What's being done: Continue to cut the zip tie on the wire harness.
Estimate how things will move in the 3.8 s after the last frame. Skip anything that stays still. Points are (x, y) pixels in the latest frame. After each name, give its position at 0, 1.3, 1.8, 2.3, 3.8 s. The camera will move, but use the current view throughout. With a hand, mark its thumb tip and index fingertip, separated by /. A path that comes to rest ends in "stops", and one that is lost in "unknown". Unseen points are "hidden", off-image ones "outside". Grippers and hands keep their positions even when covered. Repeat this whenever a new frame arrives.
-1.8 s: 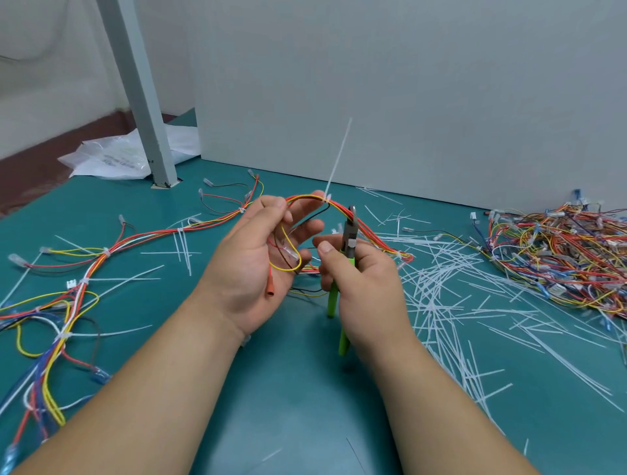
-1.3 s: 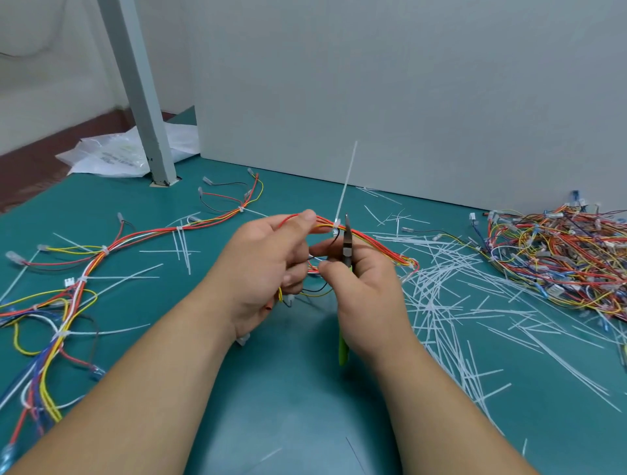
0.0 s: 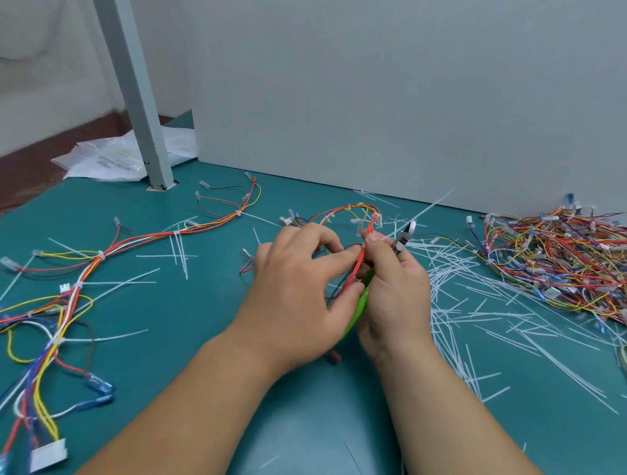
green-handled wire cutters: (374, 274) (361, 276) (328, 268) (348, 263) (331, 263)
multicolored wire harness: (348, 235) (335, 232) (309, 226) (297, 222) (309, 233)
left hand: (361, 283)/(367, 253) (338, 255)/(342, 264) (301, 217)/(298, 238) (274, 203)/(275, 228) (307, 229)/(311, 239)
right hand: (364, 238)/(362, 240) (340, 242)/(332, 242) (300, 283)/(312, 225) (340, 251)/(326, 227) (315, 258)/(320, 229)

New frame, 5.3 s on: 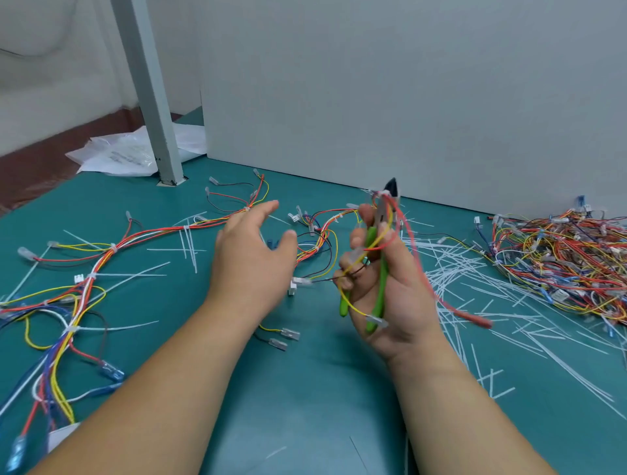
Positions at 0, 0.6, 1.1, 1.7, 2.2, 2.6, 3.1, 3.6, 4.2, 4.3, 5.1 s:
green-handled wire cutters: (374, 253) (385, 255) (384, 262) (382, 262) (393, 262) (399, 263) (397, 261) (395, 258) (400, 261) (401, 261) (407, 263)
multicolored wire harness: (343, 235) (340, 239) (349, 239) (354, 247) (357, 247) (358, 246) (360, 247) (357, 249) (354, 241) stops
left hand: (290, 227)/(278, 202) (295, 246)/(292, 246) (318, 264)/(320, 201) (328, 256)/(330, 202) (326, 255)/(333, 236) (333, 245)/(333, 251) (355, 277)/(333, 239) (364, 293)/(334, 236) (304, 243)/(300, 228) (303, 237)/(298, 225) (288, 236)/(280, 223)
right hand: (368, 222)/(356, 210) (391, 224)/(379, 213) (386, 228)/(378, 234) (382, 226)/(374, 242) (396, 229)/(393, 236) (409, 228)/(405, 231) (405, 223)/(399, 227) (402, 221)/(396, 232) (410, 226)/(403, 229) (413, 226)/(405, 229) (415, 234)/(408, 229)

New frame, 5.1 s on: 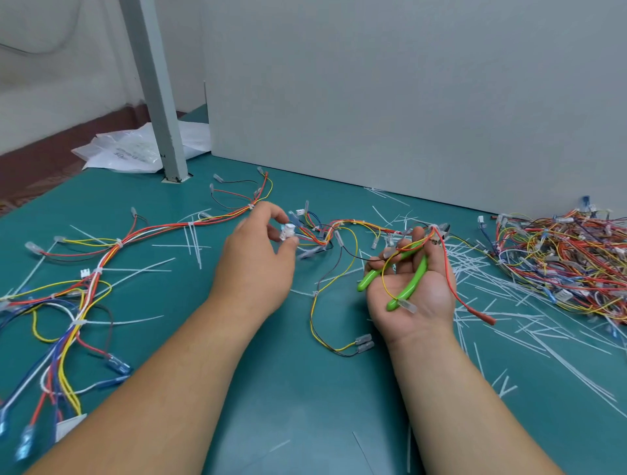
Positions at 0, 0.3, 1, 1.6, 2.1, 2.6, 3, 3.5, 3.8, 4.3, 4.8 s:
green-handled wire cutters: (410, 261) (410, 261) (408, 261) (409, 261) (407, 261) (408, 261) (405, 261) (395, 262) (391, 264) (385, 264) (365, 256)
left hand: (292, 233)/(285, 220) (286, 238)/(263, 253) (310, 259)/(306, 266) (337, 237)/(346, 210) (349, 261)/(353, 250) (330, 240)/(307, 269) (340, 271)/(332, 247) (314, 249)/(319, 252) (318, 257)/(326, 250) (310, 248)/(315, 243) (366, 235)/(370, 228)
right hand: (419, 232)/(412, 227) (422, 232)/(415, 229) (419, 229)/(413, 232) (422, 228)/(416, 229) (419, 228)/(414, 233) (421, 228)/(416, 233) (414, 229)/(410, 236) (402, 226)/(396, 235) (398, 229)/(393, 234) (392, 229)/(384, 236) (355, 236)/(345, 227)

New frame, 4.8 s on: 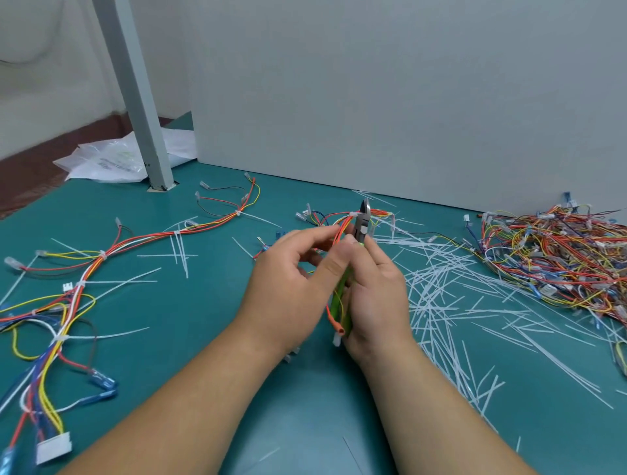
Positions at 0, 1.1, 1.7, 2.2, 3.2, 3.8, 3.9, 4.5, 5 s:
green-handled wire cutters: (351, 260) (354, 256) (336, 259) stops
multicolored wire harness: (338, 230) (330, 235) (324, 240) (322, 238) (319, 243) (320, 233) stops
left hand: (349, 239)/(353, 231) (329, 239)/(337, 217) (310, 227)/(313, 255) (312, 236)/(311, 260) (306, 234)/(303, 257) (319, 231)/(331, 246) (319, 233)/(329, 242) (316, 231)/(328, 242) (318, 225)/(332, 233)
right hand: (340, 239)/(330, 231) (340, 242)/(334, 240) (320, 248)/(313, 249) (319, 252)/(316, 256) (317, 259)/(310, 259) (321, 248)/(316, 249) (321, 249)/(318, 254) (321, 249)/(318, 261) (317, 250)/(313, 237)

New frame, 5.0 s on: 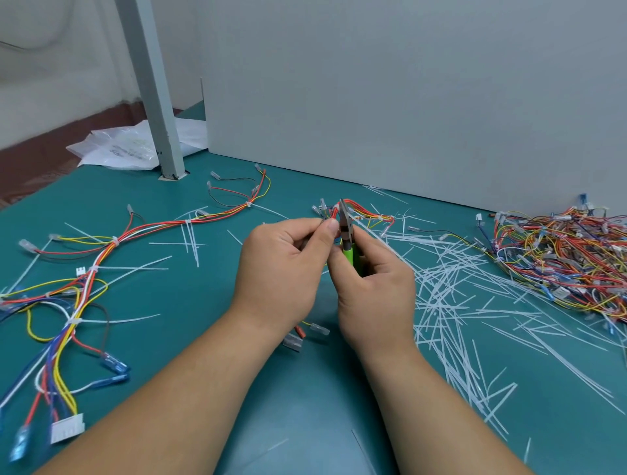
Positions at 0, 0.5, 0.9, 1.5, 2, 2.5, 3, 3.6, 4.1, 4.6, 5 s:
green-handled wire cutters: (349, 255) (352, 256) (350, 256) (349, 257) (350, 256) (351, 258) (377, 263) (365, 266) (359, 269) (370, 268) (402, 266)
multicolored wire harness: (333, 222) (336, 223) (334, 223) (335, 225) (335, 226) (336, 225) (342, 221) (346, 231) (344, 231) (348, 236) (356, 240)
left hand: (333, 217)/(347, 226) (335, 220)/(349, 227) (332, 222)/(347, 232) (334, 225)/(345, 226) (332, 227)/(343, 236) (332, 227)/(343, 238) (333, 226)/(327, 249) (343, 236)/(346, 246) (343, 235)/(346, 248) (355, 248)/(352, 234) (370, 285)/(357, 278)
right hand: (330, 244)/(327, 230) (332, 241)/(331, 249) (331, 240)/(327, 240) (329, 242)/(335, 259) (333, 242)/(331, 255) (333, 245)/(331, 252) (379, 228)/(369, 229) (358, 231)/(350, 242) (352, 233)/(341, 240) (361, 229)/(357, 230) (409, 221)/(403, 236)

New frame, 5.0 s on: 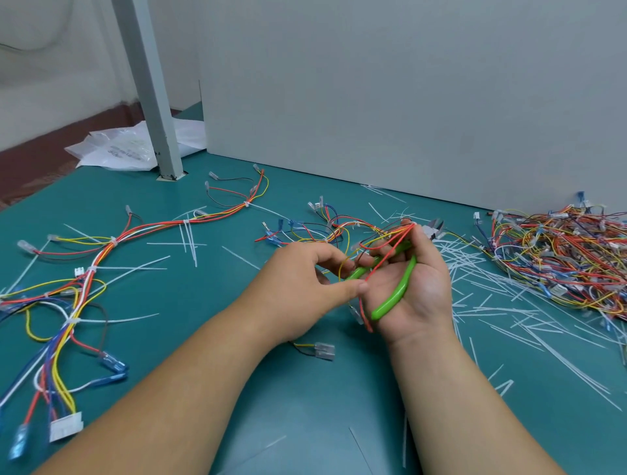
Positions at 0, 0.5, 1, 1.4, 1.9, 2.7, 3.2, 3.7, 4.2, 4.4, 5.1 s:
green-handled wire cutters: (399, 264) (397, 264) (348, 265) (367, 266) (385, 264) (367, 269) (399, 265) (369, 273) (377, 286) (379, 277) (347, 271)
multicolored wire harness: (353, 239) (353, 239) (331, 234) (331, 234) (346, 241) (347, 235) (348, 237) (346, 243) (355, 248) (350, 242) (337, 244)
left hand: (367, 284)/(354, 276) (354, 280)/(358, 281) (336, 226)/(347, 240) (315, 227)/(321, 219) (356, 264)/(351, 239) (349, 258)/(348, 266) (285, 186)/(313, 212) (353, 260)/(363, 229) (333, 251)/(338, 260) (270, 179)/(335, 208) (350, 229)/(353, 229)
right hand: (406, 220)/(400, 235) (405, 220)/(397, 226) (320, 250)/(315, 240) (352, 235)/(347, 235) (374, 224)/(373, 221) (354, 225)/(352, 233) (407, 220)/(410, 217) (354, 230)/(344, 226) (377, 241)/(375, 246) (374, 234)/(373, 235) (328, 259)/(321, 246)

